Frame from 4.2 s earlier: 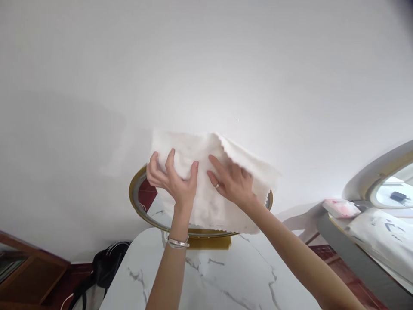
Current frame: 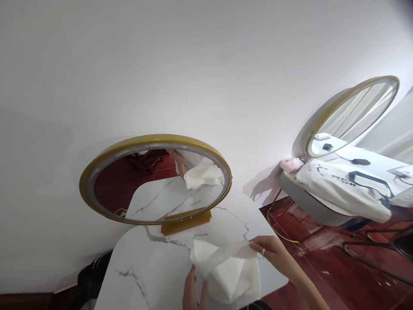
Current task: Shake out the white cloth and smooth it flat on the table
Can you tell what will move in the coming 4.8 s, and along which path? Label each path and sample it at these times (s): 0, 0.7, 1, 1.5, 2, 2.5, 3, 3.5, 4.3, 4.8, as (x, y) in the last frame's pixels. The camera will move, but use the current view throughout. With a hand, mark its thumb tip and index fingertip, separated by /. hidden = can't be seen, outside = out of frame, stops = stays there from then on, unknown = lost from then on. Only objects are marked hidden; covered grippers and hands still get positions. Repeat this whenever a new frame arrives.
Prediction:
white cloth: (227, 270) (238, 283) (241, 285) (248, 276) (252, 273) (267, 265) (244, 231) (253, 258) (242, 252) (245, 258)
right hand: (250, 243)/(255, 256) (245, 258)/(245, 257) (250, 256)/(249, 255) (259, 251)/(257, 249) (263, 245)/(264, 248) (308, 229)/(321, 228) (299, 200)/(308, 198) (328, 245)/(328, 238) (250, 241)/(245, 229) (287, 275)/(292, 276)

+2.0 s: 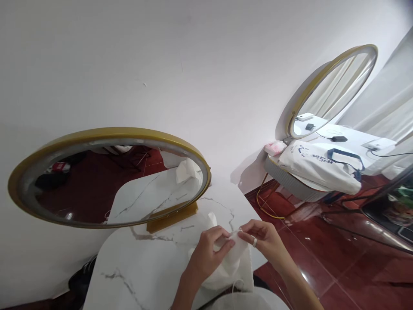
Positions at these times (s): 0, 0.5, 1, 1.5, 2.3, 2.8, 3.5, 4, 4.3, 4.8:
white cloth: (229, 263) (242, 254) (219, 224) (228, 249) (228, 238) (232, 243) (232, 244) (226, 234) (221, 223) (225, 231)
left hand: (232, 240)/(231, 246) (205, 274)/(202, 274) (170, 230)/(172, 230) (161, 280)/(175, 288) (208, 238)/(206, 226) (209, 218)/(200, 208) (210, 218)/(201, 207) (207, 213)/(197, 204) (202, 200)/(199, 199) (205, 207)/(206, 197)
right hand: (239, 235)/(242, 236) (279, 216)/(292, 213) (273, 187)/(283, 183) (299, 228)/(300, 220) (235, 227)/(230, 216) (269, 252)/(274, 253) (272, 243)/(274, 239) (216, 206)/(213, 196) (211, 195)/(210, 187) (219, 205)/(217, 195)

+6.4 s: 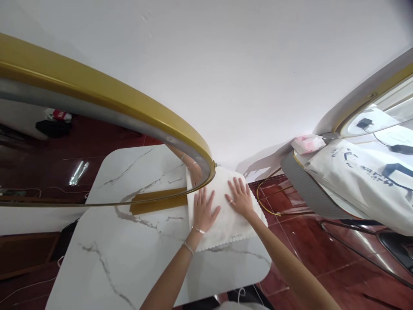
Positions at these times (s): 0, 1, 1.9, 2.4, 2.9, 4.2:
white cloth: (223, 209) (227, 218) (221, 231) (219, 242) (191, 248) (145, 259)
left hand: (218, 205)/(214, 190) (224, 224)/(220, 206) (223, 261)/(221, 236) (204, 218)/(199, 202) (176, 219)/(168, 204) (157, 225)/(157, 209)
right hand: (227, 195)/(228, 181) (233, 219)/(236, 201) (224, 242)/(224, 221) (220, 278)/(213, 251) (190, 297)/(178, 271) (138, 308)/(130, 281)

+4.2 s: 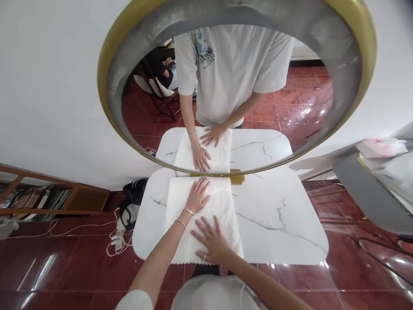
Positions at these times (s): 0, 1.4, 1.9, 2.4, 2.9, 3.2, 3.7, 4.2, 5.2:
white cloth: (202, 220) (180, 219) (177, 201) (176, 212) (176, 199) (169, 204) (172, 209) (166, 214) (201, 223)
left hand: (209, 196)/(210, 182) (172, 199)/(170, 187) (169, 182)/(166, 173) (170, 193)/(169, 181) (175, 176)/(174, 168) (160, 203)/(157, 191) (161, 217)/(158, 203) (152, 226)/(146, 213) (184, 230)/(184, 216)
right hand: (198, 254)/(192, 232) (192, 201)/(194, 188) (184, 177)/(188, 170) (185, 187)/(186, 176) (179, 178)/(177, 172) (172, 198)/(170, 188) (175, 226)/(174, 207) (165, 233)/(161, 213) (199, 244)/(197, 225)

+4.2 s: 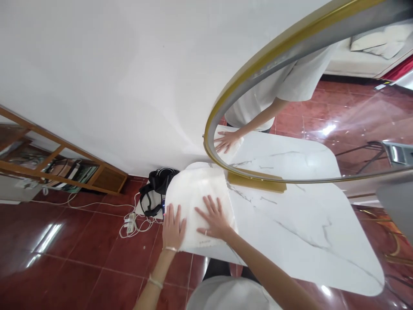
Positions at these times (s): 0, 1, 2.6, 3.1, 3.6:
white cloth: (200, 207) (236, 223) (301, 244) (345, 106) (356, 114)
left hand: (184, 215)/(181, 201) (217, 226)/(219, 212) (303, 214)/(313, 226) unknown
right hand: (198, 225)/(196, 204) (231, 243)/(233, 223) unknown

